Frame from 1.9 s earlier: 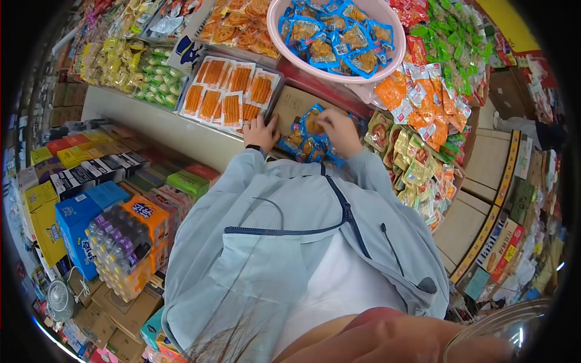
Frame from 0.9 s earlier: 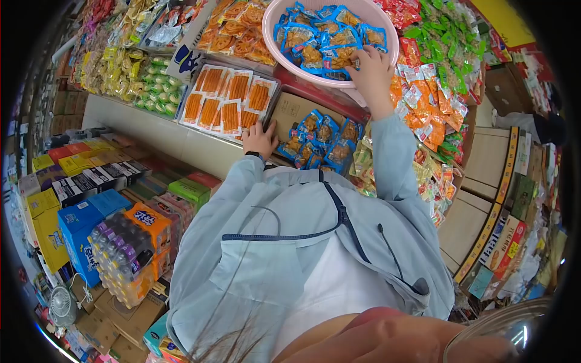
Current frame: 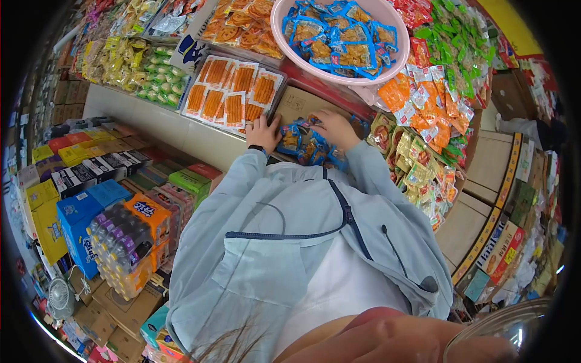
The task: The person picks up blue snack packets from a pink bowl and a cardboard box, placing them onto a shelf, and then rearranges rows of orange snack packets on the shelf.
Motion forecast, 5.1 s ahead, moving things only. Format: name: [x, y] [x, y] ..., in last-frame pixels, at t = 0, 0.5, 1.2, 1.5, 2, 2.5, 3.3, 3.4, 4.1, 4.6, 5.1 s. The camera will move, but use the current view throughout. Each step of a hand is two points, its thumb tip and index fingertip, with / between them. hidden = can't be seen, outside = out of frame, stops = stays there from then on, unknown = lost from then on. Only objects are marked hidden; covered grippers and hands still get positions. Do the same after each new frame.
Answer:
blue snack packet: [315, 122] [380, 41] [383, 48] [383, 48] hidden hidden hidden hidden hidden hidden hidden
blue snack packet: [330, 127] [330, 127] [323, 127] [322, 127] [346, 60] [340, 62] hidden hidden hidden hidden hidden
blue snack packet: [290, 141] [290, 141] [290, 141] [290, 141] [290, 141] [290, 141] [313, 50] [318, 35] [305, 41] stops
blue snack packet: [308, 149] [308, 149] [308, 149] [308, 149] [308, 149] [308, 149] [308, 149] [308, 149] [311, 151] [335, 50] [342, 60]
right hand: [314, 129]/[312, 118] [364, 61]/[369, 42] [325, 132]/[328, 113] [320, 134]/[320, 117] [354, 63]/[357, 53] [319, 115]/[317, 108] [313, 62]/[330, 50] [318, 46]/[328, 35] [314, 151]/[306, 146] [354, 55]/[356, 47] [346, 65]/[341, 59]

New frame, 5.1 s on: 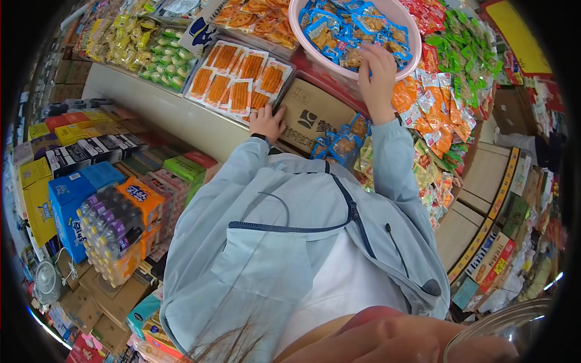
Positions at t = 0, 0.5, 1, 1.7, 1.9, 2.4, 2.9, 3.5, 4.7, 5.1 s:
blue snack packet: [342, 147] [341, 143] [367, 55] [372, 39] [372, 39] [372, 39] [372, 39] [372, 39] hidden hidden
blue snack packet: [360, 127] [360, 127] [360, 127] [359, 125] [356, 125] [396, 60] [392, 51] [392, 51] hidden hidden
blue snack packet: hidden hidden [340, 143] [340, 143] [340, 143] [340, 143] [340, 143] [349, 132] [394, 50] [394, 50]
blue snack packet: hidden hidden hidden hidden hidden hidden hidden hidden [341, 150] [336, 140]
right hand: [362, 61]/[358, 54] [340, 145]/[337, 138] [374, 65]/[373, 62] [353, 130]/[356, 122] [353, 129]/[353, 121] [385, 67]/[394, 47] [353, 100]/[360, 82] [336, 145]/[337, 134] [338, 121]/[334, 108] [340, 139]/[341, 123]

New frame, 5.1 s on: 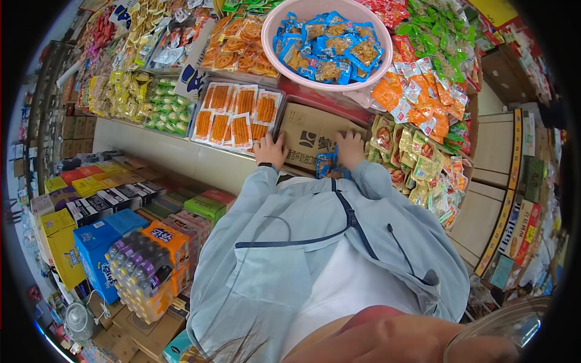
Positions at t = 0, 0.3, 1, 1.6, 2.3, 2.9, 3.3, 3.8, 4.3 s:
blue snack packet: [338, 152] [326, 127] [316, 139] [314, 144] [322, 62] [327, 59] stops
blue snack packet: [324, 164] [324, 164] [324, 164] [324, 164] [324, 164] [324, 164] [311, 157] [362, 38] [358, 36]
right hand: [342, 151]/[339, 135] [330, 132]/[330, 119] [324, 42]/[329, 32] [320, 137]/[309, 130] [324, 84]/[322, 61] [319, 151]/[306, 145] [320, 160]/[313, 148] [353, 53]/[358, 32] [322, 153]/[318, 144]

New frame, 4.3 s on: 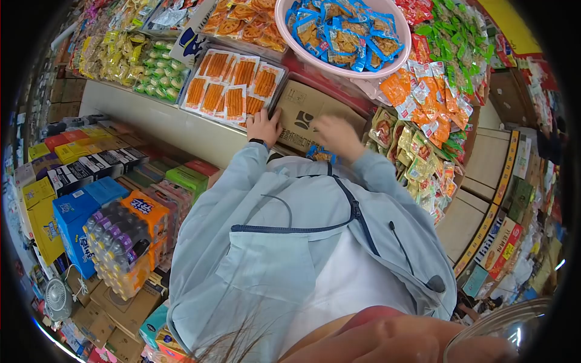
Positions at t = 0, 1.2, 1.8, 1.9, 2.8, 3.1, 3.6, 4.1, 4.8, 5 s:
blue snack packet: [333, 153] [333, 153] [329, 145] [331, 146] [375, 33] [371, 36] stops
orange snack stick packet: [234, 102] [234, 102] [234, 102] [234, 102] [234, 102] [234, 102] [234, 99] [236, 101] [240, 106] [262, 115]
left hand: [278, 124]/[279, 108] [279, 124]/[279, 108] [278, 125]/[278, 109] [278, 126]/[278, 110] [278, 126]/[278, 109] [277, 124]/[274, 107] [243, 109]/[229, 98] [243, 110]/[228, 97] [249, 113]/[236, 106] [267, 125]/[259, 112]
right hand: [319, 138]/[316, 127] [364, 82]/[362, 73] [328, 159]/[322, 138] [331, 158]/[327, 147] [372, 47]/[381, 32] [323, 125]/[320, 106] [331, 143]/[337, 134] stops

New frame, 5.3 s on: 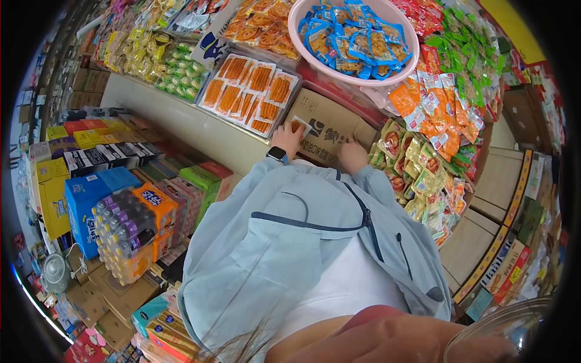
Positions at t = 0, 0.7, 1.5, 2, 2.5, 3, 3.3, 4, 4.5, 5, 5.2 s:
orange snack stick packet: [280, 89] [283, 83] [305, 103] stops
orange snack stick packet: hidden hidden [269, 106] [264, 109] [263, 111] [306, 139] stops
orange snack stick packet: hidden hidden hidden hidden hidden [264, 118] [264, 118] [264, 118] [267, 112] [320, 142] [316, 145]
left hand: [301, 139]/[302, 127] [290, 90]/[282, 78] [306, 107]/[306, 99] [278, 106]/[265, 93] [277, 112]/[270, 101] [311, 149]/[312, 134] [312, 140]/[308, 126] [292, 129]/[287, 114] [274, 117]/[263, 105] [316, 147]/[316, 135] [298, 143]/[299, 132]
right hand: [343, 150]/[345, 142] [343, 152]/[346, 142] [342, 154]/[346, 140] [341, 154]/[345, 140] [343, 154]/[346, 141] [342, 154]/[346, 140] [341, 155]/[345, 140] [340, 156]/[345, 140] [341, 156]/[346, 141] [339, 156]/[345, 140] [331, 153]/[331, 134]

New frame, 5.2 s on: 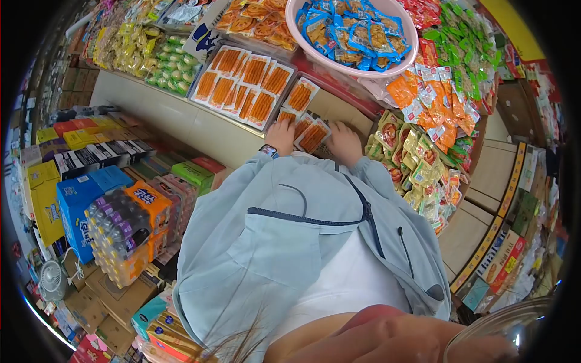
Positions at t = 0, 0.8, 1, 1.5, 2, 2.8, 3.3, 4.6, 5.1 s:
orange snack stick packet: [312, 137] [304, 135] [306, 133] [325, 145] stops
orange snack stick packet: [261, 106] [261, 106] [261, 106] [261, 106] [261, 106] [296, 107] [322, 102] stops
orange snack stick packet: hidden hidden hidden hidden hidden [260, 111] [260, 111] [327, 109] [336, 118]
left hand: [294, 135]/[294, 124] [285, 145]/[291, 134] [289, 144]/[296, 133] [295, 150]/[302, 138] [276, 120]/[272, 108] [298, 114]/[291, 100] [322, 112]/[318, 103] [328, 117]/[324, 101] [326, 120]/[328, 109]
right hand: [328, 145]/[327, 126] [319, 153]/[303, 143] [318, 151]/[302, 141] [328, 157]/[320, 138] [327, 153]/[320, 133] [323, 158]/[331, 156] [323, 156]/[331, 151] [323, 156]/[330, 153] [329, 146]/[332, 143]

